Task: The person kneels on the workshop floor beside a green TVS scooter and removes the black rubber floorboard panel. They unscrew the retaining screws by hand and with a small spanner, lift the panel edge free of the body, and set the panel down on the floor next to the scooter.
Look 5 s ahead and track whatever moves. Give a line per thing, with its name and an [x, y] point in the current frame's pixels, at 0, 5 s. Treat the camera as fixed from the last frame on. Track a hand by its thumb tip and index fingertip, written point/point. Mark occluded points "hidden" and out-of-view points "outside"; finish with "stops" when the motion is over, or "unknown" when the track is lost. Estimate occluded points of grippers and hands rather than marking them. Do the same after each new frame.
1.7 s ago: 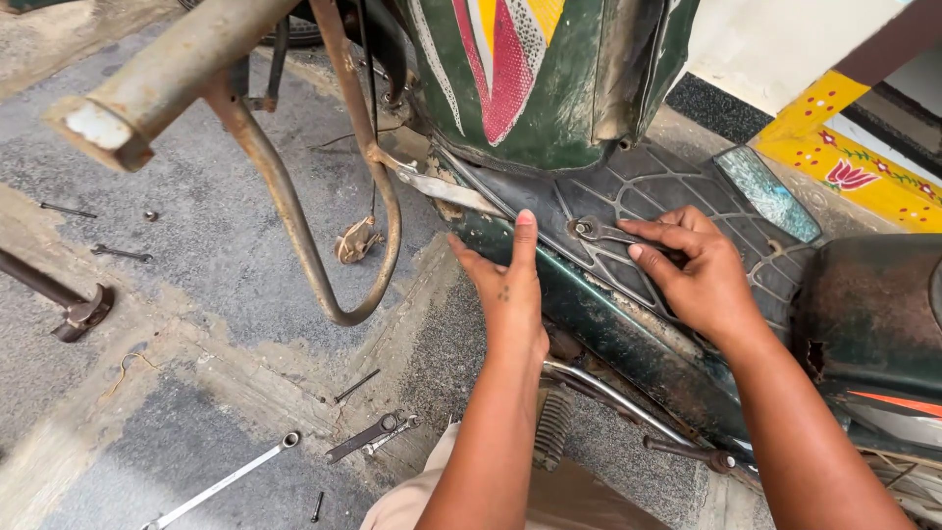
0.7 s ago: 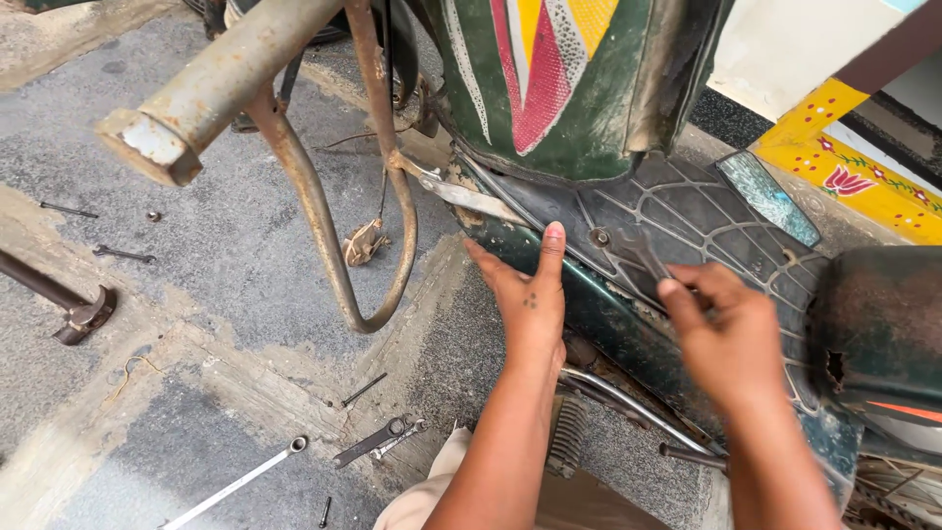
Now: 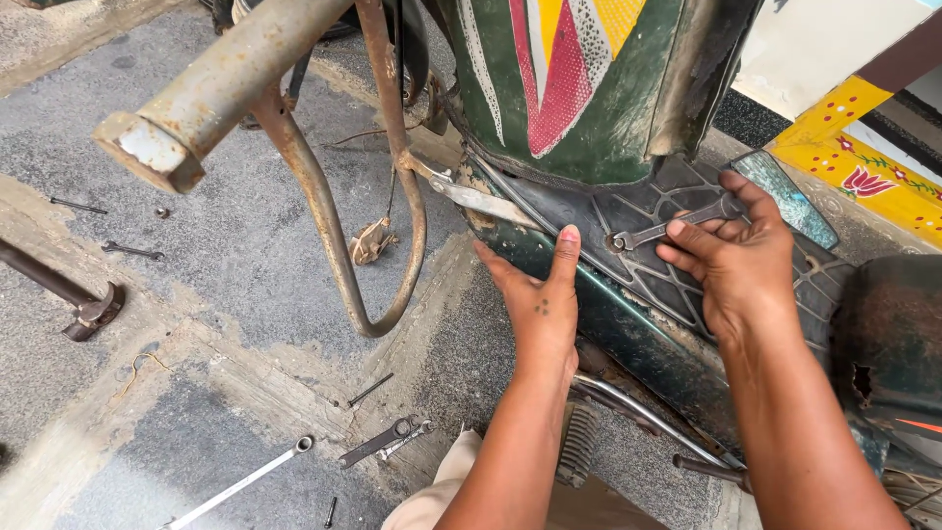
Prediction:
left hand: [574, 232]/[478, 247] [379, 443]/[377, 437]

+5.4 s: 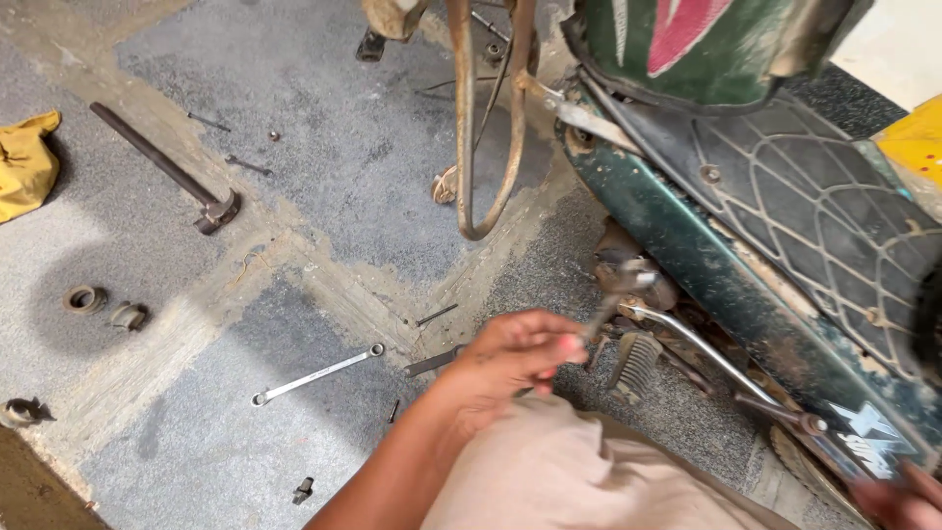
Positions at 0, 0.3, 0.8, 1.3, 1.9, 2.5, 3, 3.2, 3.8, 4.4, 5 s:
small silver open-ended spanner: [606, 312] [806, 293] [728, 202] [725, 205] [742, 217] [724, 239] [691, 210] [705, 213] [740, 220] [769, 226] [738, 210]
small hex-head screw: [711, 174] [711, 174] [711, 174] [698, 194] [707, 199] [708, 193] [709, 186] [707, 192] [703, 206] [700, 216] [697, 217]
left hand: [574, 343]/[580, 339] [763, 334]/[762, 341] [648, 210]/[581, 179] [663, 212]/[584, 175] [665, 209]/[587, 172] [667, 204]/[588, 169] [606, 185]/[554, 162] [548, 181]/[512, 168] [543, 179]/[509, 166] [551, 180]/[529, 167] [566, 181]/[545, 167]

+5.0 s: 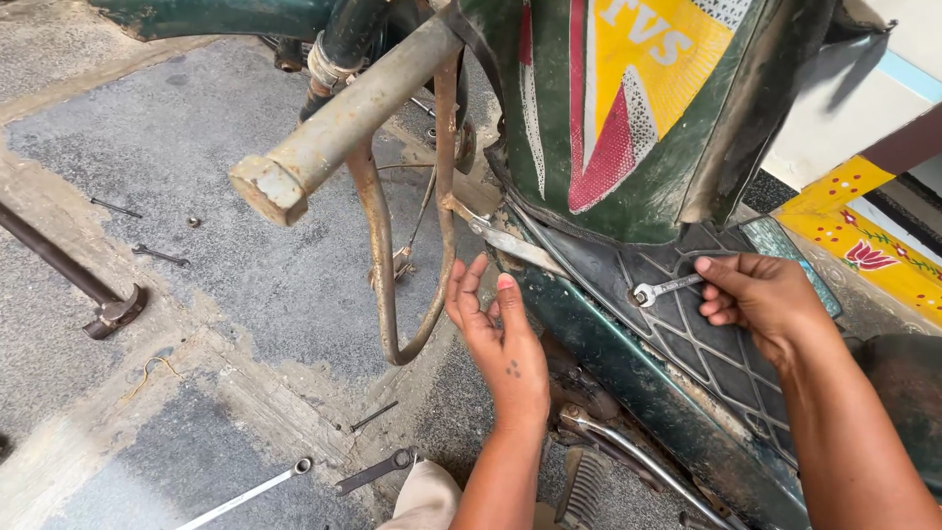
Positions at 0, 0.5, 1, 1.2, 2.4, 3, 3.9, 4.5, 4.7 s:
small silver open-ended spanner: [677, 284] [674, 277] [669, 273] [670, 278] [695, 316] [613, 335] [674, 318] [710, 309] [708, 287]
small hex-head screw: [639, 296] [640, 291] [641, 290] [646, 292] [659, 285] [625, 294] [632, 294] stops
left hand: [504, 280]/[483, 259] [508, 290]/[484, 262] [509, 288]/[484, 262] [511, 288]/[486, 262] outside [543, 351]/[541, 334] [516, 325]/[519, 309] [525, 327]/[528, 312] [531, 328]/[533, 313]
right hand: [705, 265]/[704, 275] [693, 261]/[691, 253] [688, 263]/[695, 248] [675, 289]/[675, 262] [688, 379]/[725, 334] [596, 383]/[614, 361] [564, 257]/[589, 248] [754, 280]/[765, 271] [754, 283]/[746, 280]

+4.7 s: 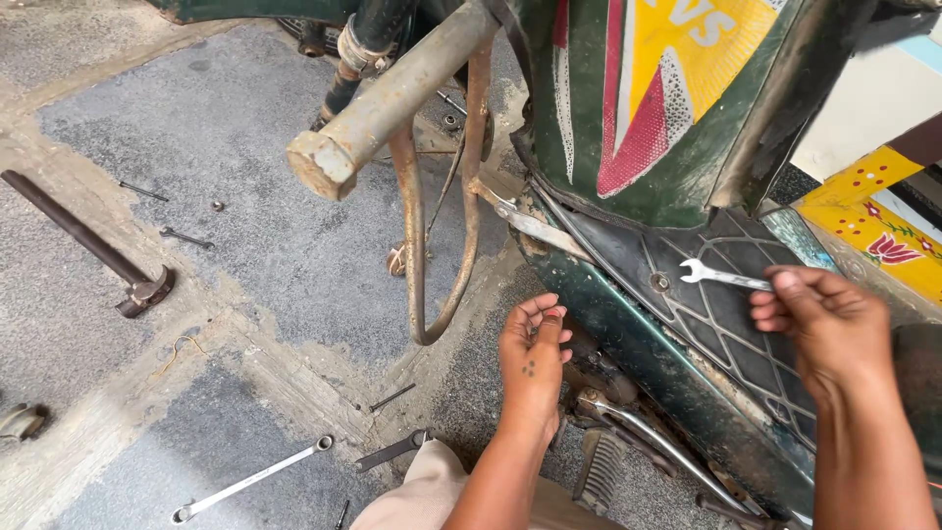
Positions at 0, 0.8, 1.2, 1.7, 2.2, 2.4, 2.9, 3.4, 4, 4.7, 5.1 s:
small silver open-ended spanner: [733, 278] [684, 279] [681, 280] [706, 272] [689, 294] [686, 294] [682, 297] [695, 322] [661, 340] hidden hidden
left hand: [556, 315]/[557, 301] [560, 314]/[561, 302] [562, 305]/[556, 293] [644, 331]/[611, 268] [639, 302]/[509, 259] [641, 300]/[514, 265] [637, 300]/[514, 261] [639, 300]/[517, 260] [609, 294]/[523, 259] [490, 284]/[502, 254] [506, 278]/[503, 251]
right hand: [780, 275]/[771, 273] [711, 270]/[724, 263] [691, 292]/[690, 270] [713, 286]/[720, 280] [702, 304]/[700, 287] [700, 306]/[697, 286] [694, 312]/[688, 292] [721, 375]/[735, 333] [656, 404]/[672, 378] [567, 271]/[592, 249] [638, 285]/[648, 273]

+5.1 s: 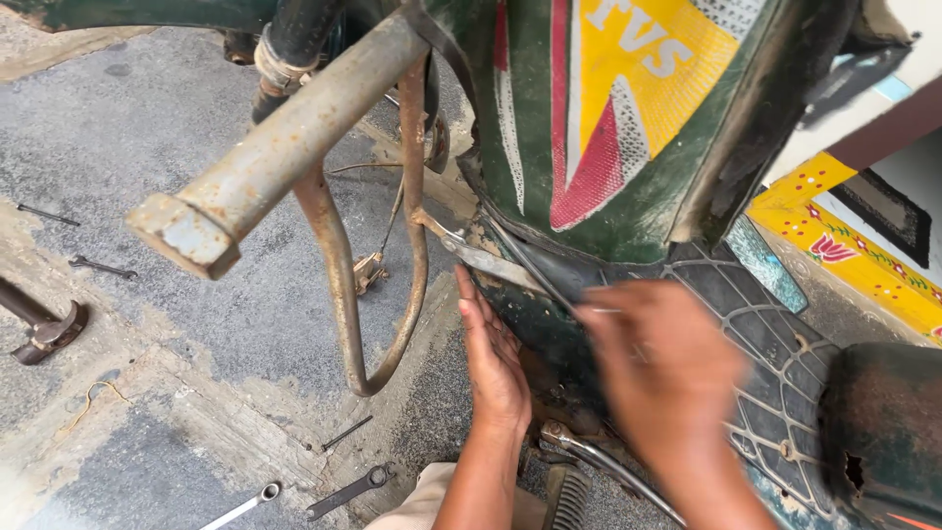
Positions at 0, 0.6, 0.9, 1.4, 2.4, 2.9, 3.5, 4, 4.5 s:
small silver open-ended spanner: hidden [661, 293] [656, 287] [651, 289] [655, 315] [644, 353] [609, 343] [649, 320] [681, 302]
left hand: [460, 301]/[460, 266] [599, 325]/[464, 276] [603, 325]/[468, 275] [601, 323]/[469, 274] [583, 317]/[469, 273] [532, 310]/[460, 276] [494, 304]/[452, 282] [446, 306]/[448, 283] [467, 305]/[459, 280]
right hand: [597, 309]/[606, 297] [700, 264]/[693, 263] [679, 255]/[677, 256] [665, 265]/[667, 258] [671, 340]/[678, 310] [634, 408]/[668, 378] [559, 380]/[581, 365] [522, 329]/[547, 316] [740, 280]/[733, 280]

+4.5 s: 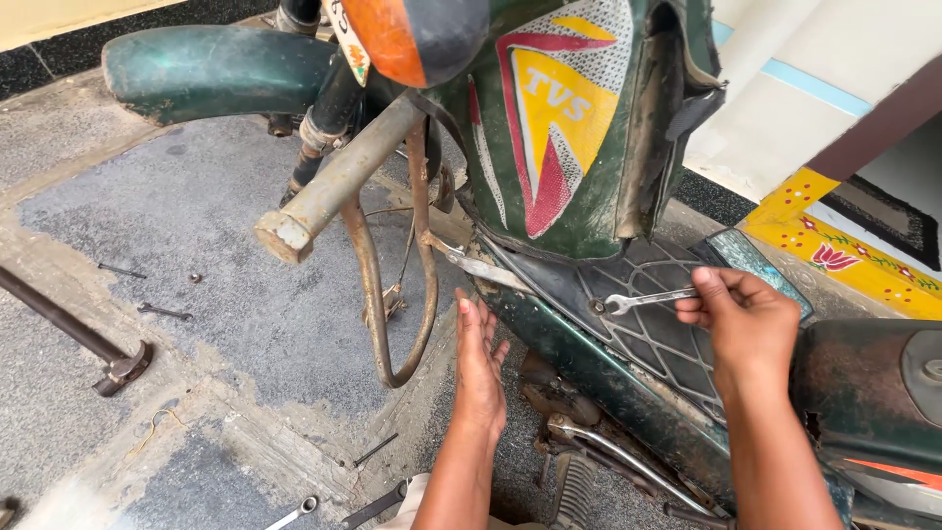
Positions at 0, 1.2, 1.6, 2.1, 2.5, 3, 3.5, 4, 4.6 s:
small silver open-ended spanner: [652, 297] [633, 299] [630, 309] [627, 322] [609, 335] [617, 337] [606, 342] [587, 333] [585, 333]
right hand: [698, 273]/[695, 274] [650, 306]/[647, 286] [658, 325]/[648, 300] [658, 346]/[654, 325] [642, 393]/[628, 363] [629, 382]/[649, 357] [599, 387]/[620, 377] [555, 368]/[578, 361] [492, 281]/[522, 293]

